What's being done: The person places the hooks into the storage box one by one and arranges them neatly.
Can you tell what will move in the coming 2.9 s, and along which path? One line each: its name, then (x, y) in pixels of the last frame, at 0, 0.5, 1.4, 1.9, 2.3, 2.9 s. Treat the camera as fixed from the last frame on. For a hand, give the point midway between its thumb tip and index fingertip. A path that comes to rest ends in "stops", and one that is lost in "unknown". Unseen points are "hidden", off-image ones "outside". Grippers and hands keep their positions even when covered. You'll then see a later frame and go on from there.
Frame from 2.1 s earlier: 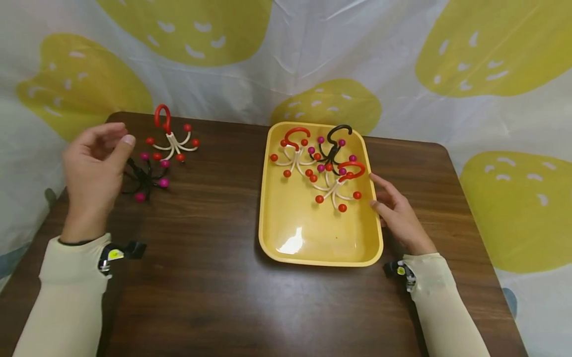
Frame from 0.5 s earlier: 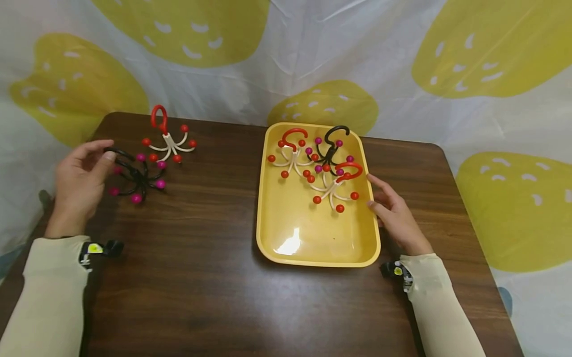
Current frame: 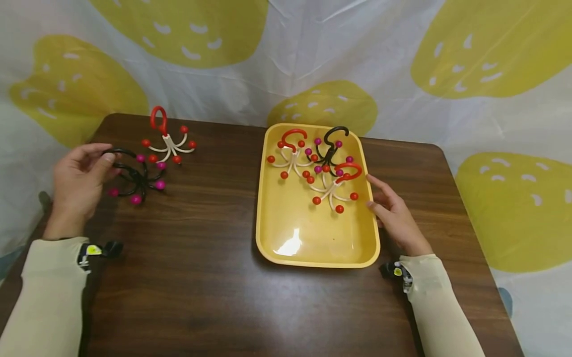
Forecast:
black multi-prong hook with pink ball tips: (139, 179) (139, 175) (148, 164) (165, 160) (181, 159) (216, 164)
left hand: (127, 152) (124, 147) (133, 134) (152, 129) (168, 124) (213, 128)

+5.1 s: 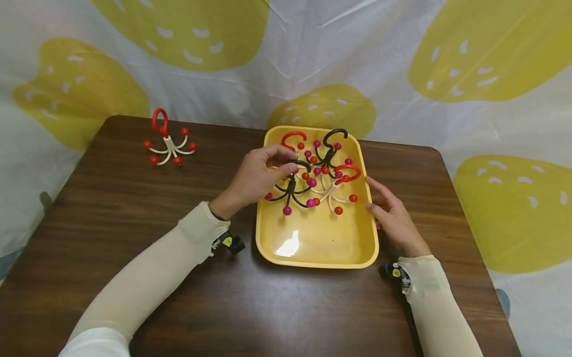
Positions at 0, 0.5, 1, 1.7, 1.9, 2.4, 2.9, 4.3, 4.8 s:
left hand: (300, 165) (300, 169) (299, 170) (295, 166) (290, 162) (269, 153) (238, 142) (169, 124) (173, 117)

